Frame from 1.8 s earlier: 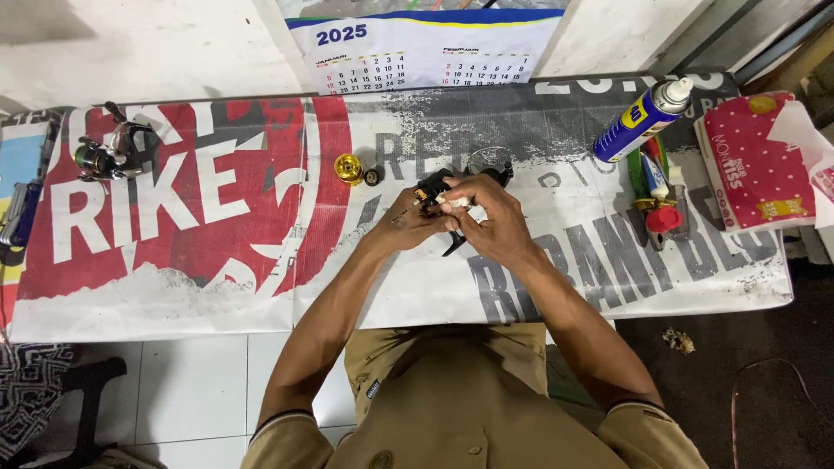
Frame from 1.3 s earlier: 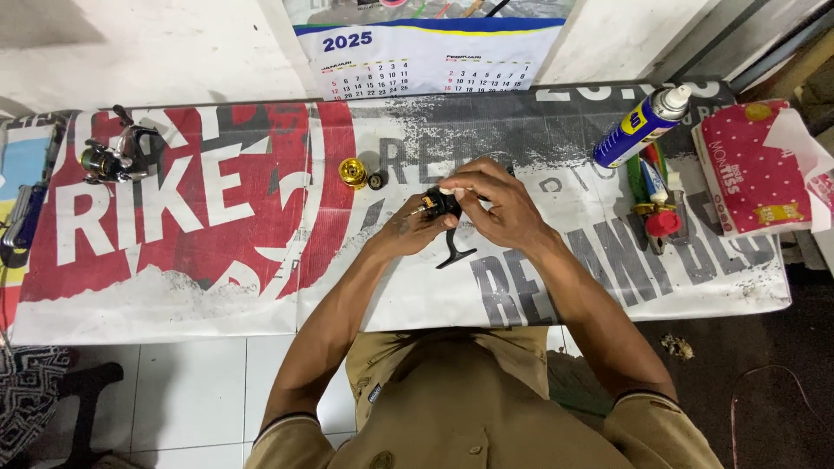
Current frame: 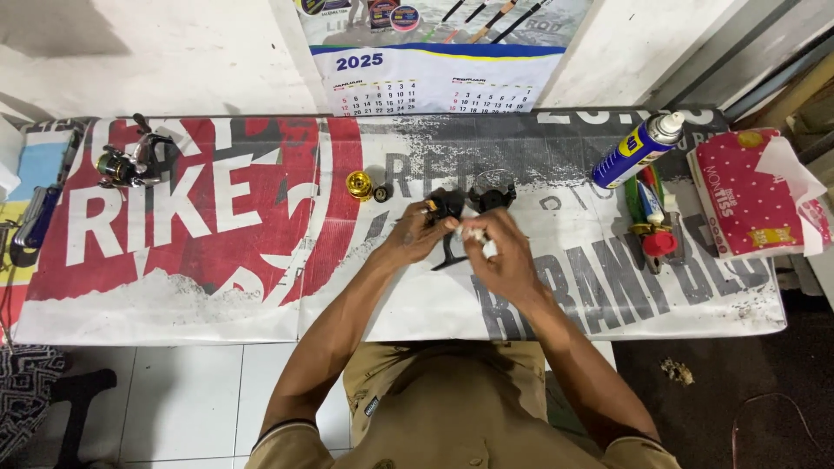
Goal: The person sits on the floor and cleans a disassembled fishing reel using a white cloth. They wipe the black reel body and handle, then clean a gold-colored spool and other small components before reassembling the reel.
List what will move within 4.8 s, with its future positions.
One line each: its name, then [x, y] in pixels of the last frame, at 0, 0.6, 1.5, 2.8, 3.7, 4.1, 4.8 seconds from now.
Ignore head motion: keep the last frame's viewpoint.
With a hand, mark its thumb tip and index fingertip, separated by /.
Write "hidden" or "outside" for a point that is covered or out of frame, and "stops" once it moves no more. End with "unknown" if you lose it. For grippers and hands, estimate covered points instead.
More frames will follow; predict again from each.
black fishing reel body with handle: [444, 206] [431, 197] [424, 196] [428, 172] [426, 179] [427, 166] [423, 169]
small crumpled white cloth: [480, 240] [464, 237] [457, 230] [498, 158] [459, 194] [451, 197] [463, 191]
left hand: [457, 225]/[459, 226] [445, 216]/[448, 206] [444, 217]/[431, 160] [411, 174]/[426, 157] [413, 185]/[417, 172] [417, 174]/[417, 151] [405, 169]/[421, 151]
right hand: [473, 233]/[462, 220] [468, 231]/[455, 221] [451, 222]/[442, 210] [496, 156]/[494, 147] [444, 184]/[441, 168] [439, 187]/[432, 180] [449, 180]/[442, 171]

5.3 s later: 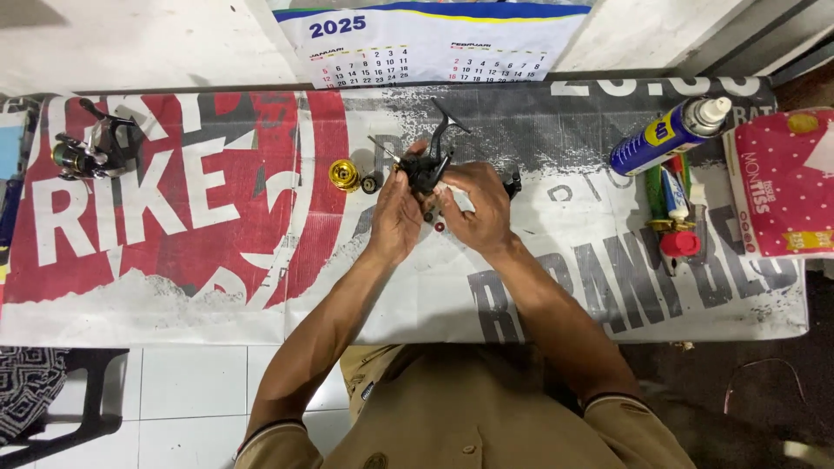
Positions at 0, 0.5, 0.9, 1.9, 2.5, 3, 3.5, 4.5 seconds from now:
small crumpled white cloth: [453, 197] [455, 203] [445, 206] [458, 201] [440, 164] [462, 165] [448, 172] [437, 182]
left hand: [403, 172]/[418, 141] [400, 174]/[414, 143] [411, 177]/[413, 152] [415, 180]/[408, 162] [426, 194]/[418, 162] [438, 198]/[409, 173] [428, 194]/[395, 172] [416, 180]/[394, 169]
right hand: [446, 186]/[441, 174] [438, 186]/[432, 177] [432, 196]/[422, 184] [440, 188]/[432, 182] [453, 183]/[442, 163] [464, 176]/[463, 159] [457, 186]/[446, 171] [449, 193]/[435, 182]

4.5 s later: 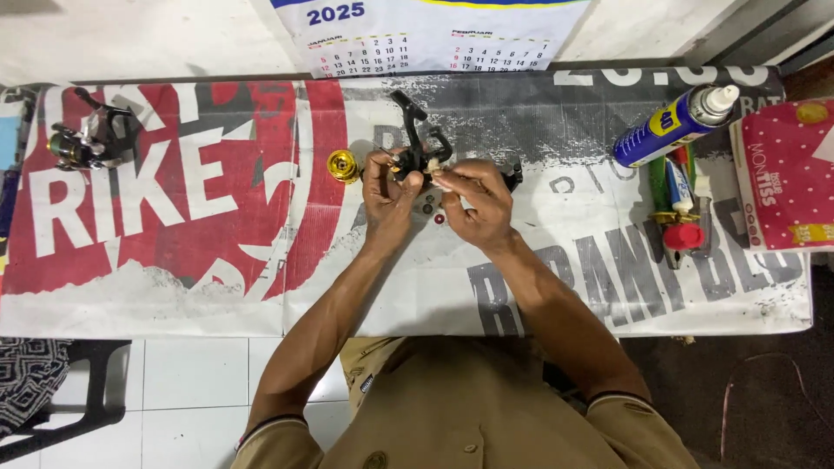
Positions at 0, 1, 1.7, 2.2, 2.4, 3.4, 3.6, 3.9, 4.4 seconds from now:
black fishing reel body with handle: [410, 160] [424, 160] [422, 155] [411, 156] [420, 162] [433, 164] [429, 168] [431, 171] [423, 165]
small crumpled white cloth: [438, 173] [450, 156] [445, 160] [445, 176] [451, 175] [455, 167] [464, 169] [458, 168] [468, 169]
left hand: [417, 171]/[395, 159] [417, 171]/[415, 150] [424, 172]/[415, 141] [418, 171]/[399, 150] [431, 178]/[412, 152] [441, 186]/[431, 162] [440, 182]/[423, 162] [442, 188]/[422, 169] [442, 181]/[414, 155]
right hand: [450, 184]/[437, 173] [465, 167]/[460, 148] [438, 175]/[448, 155] [434, 180]/[451, 141] [438, 174]/[441, 147] [450, 166]/[449, 148] [459, 157]/[447, 142] [448, 164]/[445, 138] [459, 162]/[450, 138]

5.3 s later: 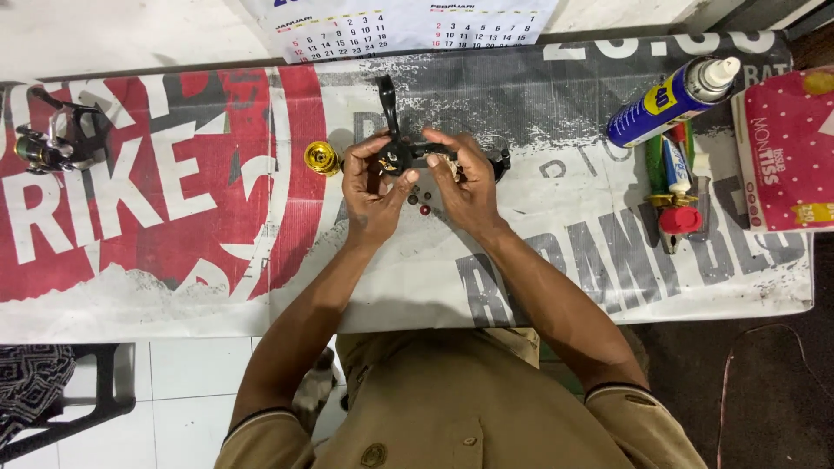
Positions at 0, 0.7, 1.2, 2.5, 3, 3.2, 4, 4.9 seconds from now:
black fishing reel body with handle: [396, 155] [388, 154] [406, 158] [386, 166] [369, 169] [370, 168] [379, 163] [379, 170]
black reel rotor with bail wire: [496, 167] [496, 167] [496, 167] [476, 175] [471, 168] [469, 169] [465, 163] [393, 171]
small crumpled white cloth: hidden [461, 168] [434, 221] hidden hidden hidden [486, 188] [428, 204]
left hand: [414, 169]/[388, 143] [360, 155]/[392, 120] [365, 185]/[405, 126] [362, 149]/[391, 137] [338, 148]/[389, 135] [347, 151]/[387, 133] [353, 155]/[385, 128] [361, 153]/[379, 125]
right hand: [432, 155]/[428, 127] [478, 157]/[470, 128] [398, 217]/[400, 204] [478, 199]/[476, 164] [469, 184]/[470, 150] [466, 187]/[464, 152] [466, 182]/[471, 147] [403, 197]/[402, 164]

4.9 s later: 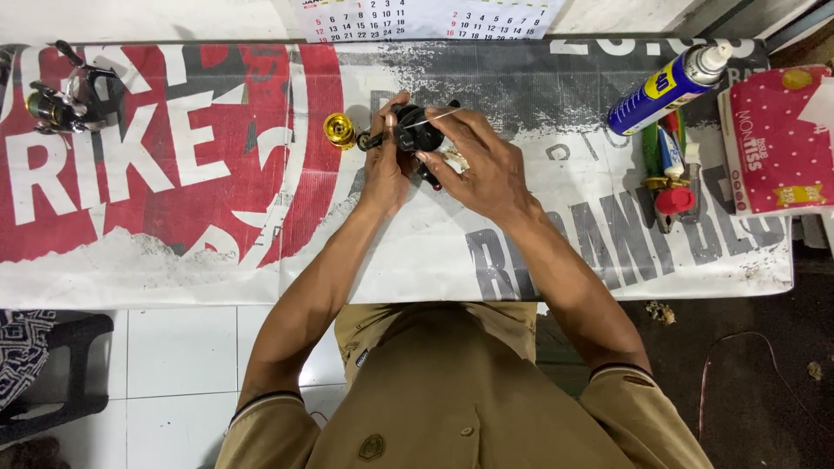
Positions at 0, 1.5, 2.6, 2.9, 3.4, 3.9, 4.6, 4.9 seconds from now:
black fishing reel body with handle: [403, 134] [411, 118] [415, 125] [412, 124] [422, 127] [413, 117] stops
black reel rotor with bail wire: [421, 129] [464, 122] [480, 116] [478, 119] [474, 120] [478, 120] [491, 123] [494, 123]
small crumpled white cloth: [455, 159] [498, 157] stops
left hand: [388, 114]/[405, 91] [412, 131]/[401, 92] [427, 140]/[408, 104] [421, 139]/[405, 106] [430, 148]/[417, 114] [412, 130]/[408, 101] stops
right hand: [430, 153]/[434, 117] [461, 140]/[482, 99] [505, 106]/[476, 121] [501, 111]/[482, 122] [495, 124]/[477, 112] [499, 121]/[485, 107] [513, 125]/[500, 95] [523, 114]/[484, 103]

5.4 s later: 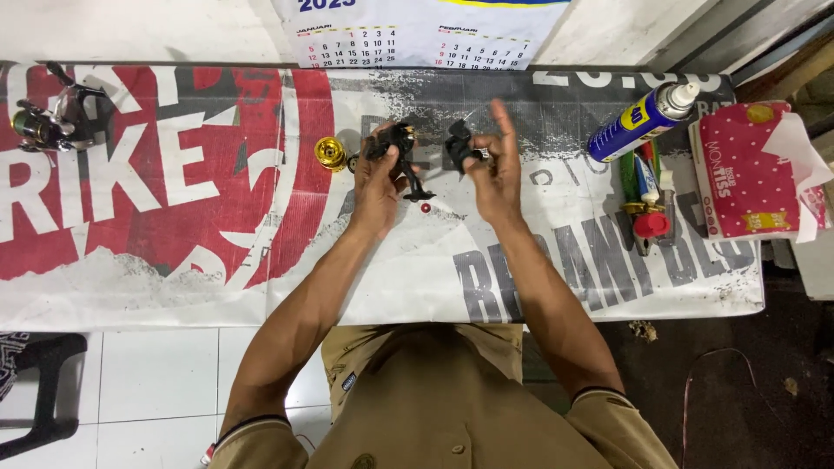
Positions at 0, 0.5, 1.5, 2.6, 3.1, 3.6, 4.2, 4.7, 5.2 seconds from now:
black fishing reel body with handle: [396, 141] [397, 145] [413, 160] [419, 156] [414, 141] [412, 142] [400, 140] [401, 153] [402, 153]
black reel rotor with bail wire: [461, 146] [462, 146] [459, 150] [448, 149] [490, 131] [446, 142] [450, 130] stops
small crumpled white cloth: [487, 160] [482, 160] [486, 170] [489, 174] [526, 164] [485, 175] [489, 162] [487, 166] [480, 167]
left hand: [393, 147]/[389, 123] [401, 154]/[394, 130] [427, 170]/[404, 142] [426, 169]/[421, 132] [413, 154]/[405, 117] [411, 158]/[401, 120] [402, 154]/[386, 117] [412, 167]/[388, 135] [414, 170]/[391, 140]
right hand: [467, 156]/[499, 101] [469, 157]/[487, 105] [462, 158]/[503, 107] [455, 163]/[462, 131] [492, 150]/[508, 113] [454, 160]/[459, 125] [452, 149]/[458, 116] [481, 136]/[468, 126] [471, 139]/[464, 120]

